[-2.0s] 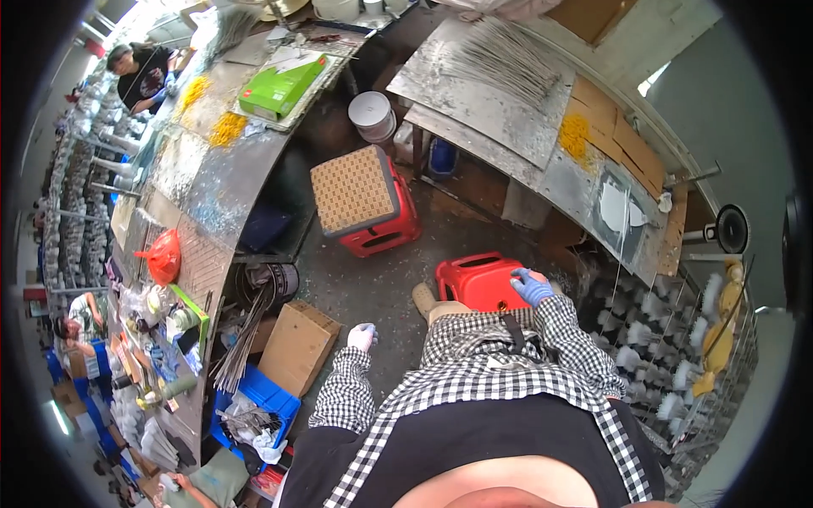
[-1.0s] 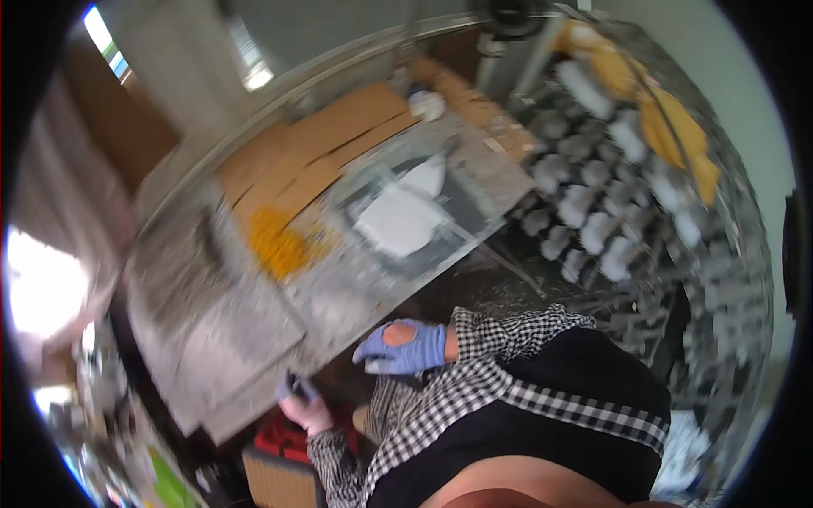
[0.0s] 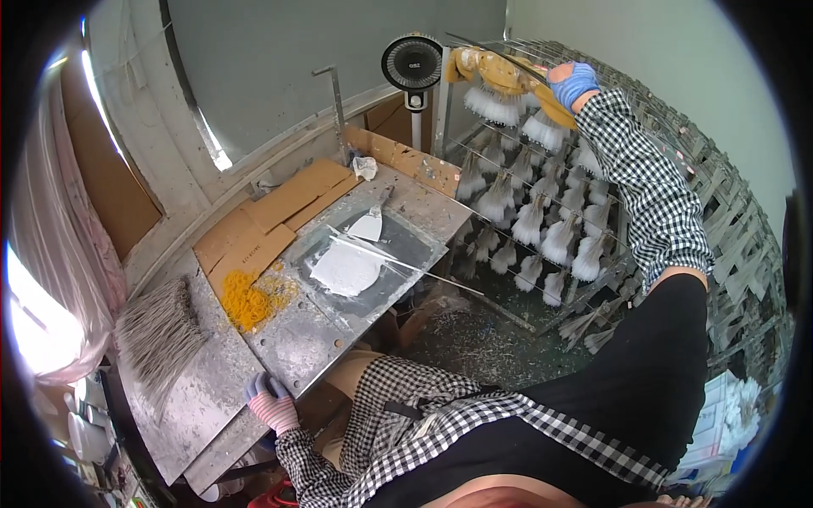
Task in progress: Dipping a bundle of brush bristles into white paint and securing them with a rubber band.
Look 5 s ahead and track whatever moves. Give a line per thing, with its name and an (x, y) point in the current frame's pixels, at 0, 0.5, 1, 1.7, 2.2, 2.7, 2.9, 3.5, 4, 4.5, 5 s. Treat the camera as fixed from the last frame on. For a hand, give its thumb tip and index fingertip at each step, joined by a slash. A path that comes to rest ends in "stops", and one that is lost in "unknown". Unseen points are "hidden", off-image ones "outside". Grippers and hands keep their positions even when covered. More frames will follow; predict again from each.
long thin metal rod: (540, 74) (547, 92) (272, 297) (232, 227) (170, 184) (176, 145) (167, 149) hidden hidden hidden hidden
bundle of grey wire bristles: hidden hidden hidden hidden hidden hidden hidden hidden (152, 350) (161, 364) (182, 380)
left hand: (273, 381)/(266, 375) (272, 378)/(260, 371) (204, 375)/(194, 359) (203, 390)/(201, 389) (102, 303)/(96, 301) (85, 249)/(71, 247) (113, 299)/(99, 288) (157, 354)/(136, 325) (154, 348)/(135, 326) (169, 364)/(149, 346) (198, 381)/(172, 365)
right hand: (557, 77)/(561, 78) (539, 85)/(533, 59) (348, 238)/(337, 234) (296, 108)/(292, 103) (282, 98)/(279, 91) (264, 88)/(268, 88) (278, 77)/(280, 73) (172, 277)/(153, 270) (142, 317)/(127, 286) (157, 335)/(139, 309) (169, 347)/(144, 337)

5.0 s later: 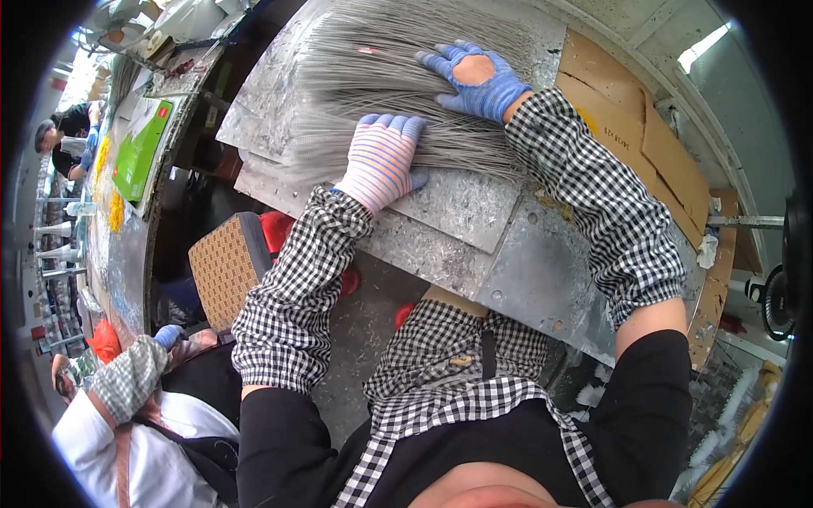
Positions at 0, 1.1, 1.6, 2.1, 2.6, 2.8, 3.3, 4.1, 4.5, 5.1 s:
bundle of grey wire bristles: (409, 146) (408, 171) (404, 179) (404, 212) (389, 258) (377, 301) (522, 283) (633, 261) (605, 273) (619, 262)
left hand: (423, 171)/(422, 121) (421, 198)/(411, 152) (424, 204)/(406, 154) (424, 229)/(402, 188) (393, 281)/(384, 252) (371, 352)/(363, 316) (534, 330)/(551, 276) (635, 292)/(661, 237) (629, 279)/(652, 249) (645, 292)/(665, 261)
right hand: (441, 99)/(426, 53) (442, 92)/(431, 84) (432, 126)/(423, 94) (432, 105)/(413, 82) (446, 96)/(421, 76) (450, 88)/(429, 74) (545, 487)/(754, 242) unknown

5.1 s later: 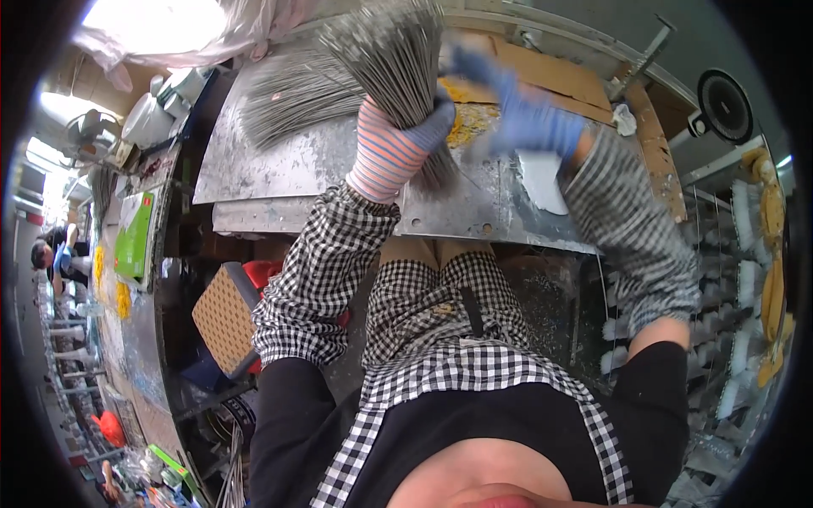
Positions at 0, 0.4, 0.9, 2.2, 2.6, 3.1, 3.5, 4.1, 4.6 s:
bundle of grey wire bristles: (409, 102) (407, 132) (346, 155) (384, 224) (389, 245) (385, 256) (390, 258) (366, 276) (404, 262)
left hand: (453, 108)/(445, 81) (457, 182)/(445, 160) (440, 224)/(423, 179) (432, 297)/(443, 274) (423, 289)/(420, 274) (346, 263)/(339, 239) (357, 262)/(356, 245) (297, 292)/(328, 233) (428, 270)/(426, 166)
right hand: (459, 162)/(447, 47) (421, 222)/(432, 178) (423, 250)/(411, 213) (431, 325)/(420, 308) (436, 330)/(428, 318) (449, 347)/(432, 321) (454, 351)/(439, 324) (451, 349)/(436, 327) (439, 338)/(423, 333)

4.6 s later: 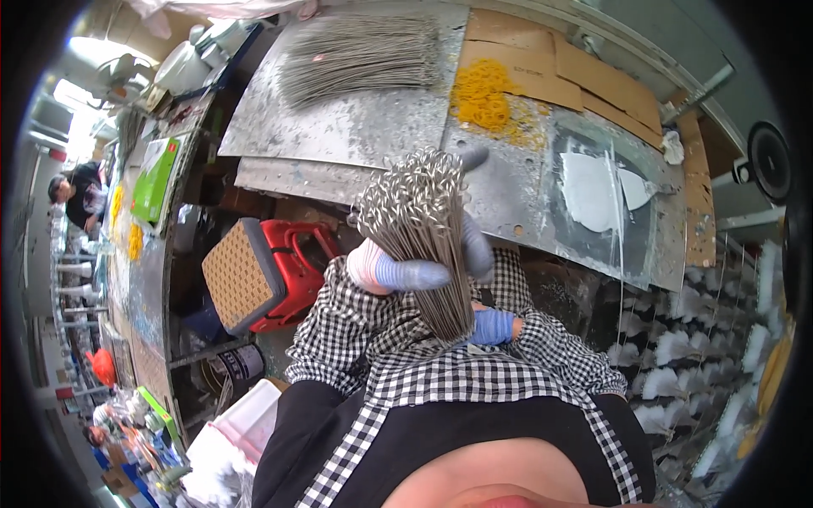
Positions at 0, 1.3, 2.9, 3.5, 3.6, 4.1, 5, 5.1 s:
bundle of grey wire bristles: (426, 248) (478, 124) (465, 101) (407, 219) (401, 202) (374, 214) (414, 251) (391, 215)
left hand: (454, 268)/(468, 154) (524, 120)/(526, 105) (493, 189)/(486, 187) (457, 303)/(455, 263) (460, 316)/(456, 258) (462, 316)/(463, 266) (419, 267)/(454, 130) (449, 224)/(474, 112)
right hand: (445, 329)/(431, 322) (416, 132)/(303, 56) (473, 253)/(494, 193) (443, 323)/(439, 292) (442, 325)/(438, 282) (441, 326)/(433, 290) (463, 350)/(443, 323) (467, 332)/(446, 271)

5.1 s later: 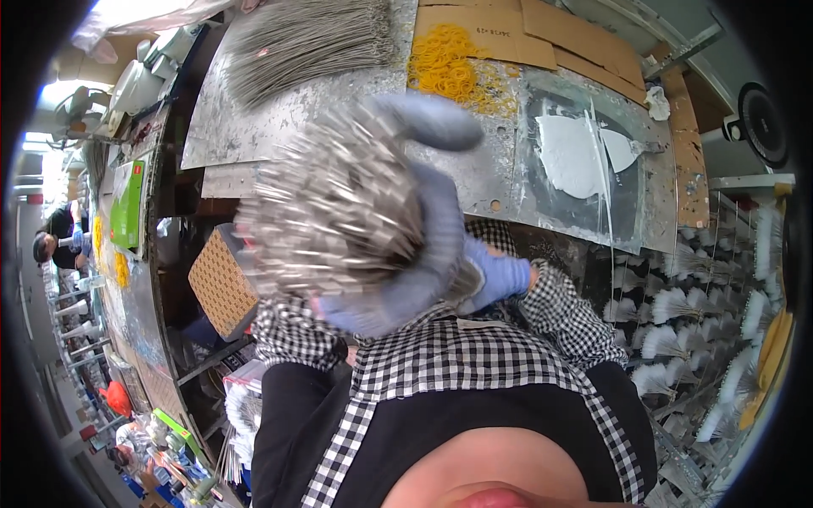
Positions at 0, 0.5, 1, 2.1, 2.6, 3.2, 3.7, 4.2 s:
bundle of grey wire bristles: (356, 216) (436, 84) (502, 86) (485, 125) (476, 74) (496, 93) (489, 96) (512, 76)
left hand: (403, 267)/(424, 108) (485, 98)/(479, 43) (556, 116)/(550, 58) (597, 59)/(611, 7) (545, 93)/(531, 13) (548, 82)/(543, 42) (548, 105)/(526, 39) (549, 94)/(540, 58)
right hand: (457, 315)/(427, 255) (481, 198)/(502, 122) (434, 160)/(443, 110) (433, 158)/(439, 141) (455, 159)/(452, 121) (369, 84)/(221, 44) outside (455, 175)/(462, 109)

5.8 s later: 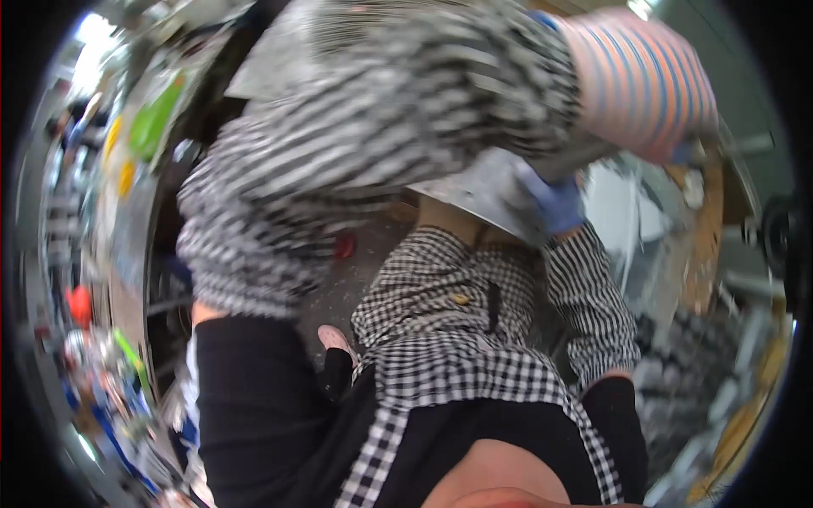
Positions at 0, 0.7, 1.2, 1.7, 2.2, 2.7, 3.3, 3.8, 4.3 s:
bundle of grey wire bristles: (578, 152) (651, 189) (691, 222) (675, 224) (670, 221) (670, 222) (672, 221) (671, 211) (639, 210)
left hand: (628, 122)/(633, 97) (750, 221)/(755, 221) (726, 348)/(728, 327) (719, 316)/(723, 305) (716, 303)/(723, 291) (714, 301)/(723, 290) (732, 273)/(741, 265) (739, 161)/(753, 147) (651, 238)/(666, 200)
right hand: (520, 176)/(526, 160) (571, 193)/(574, 182) (625, 203)/(634, 197) (614, 199)/(624, 192) (610, 198)/(620, 192) (612, 203)/(620, 191) (612, 203)/(622, 195) (618, 194)/(623, 186) (566, 163)/(564, 132)

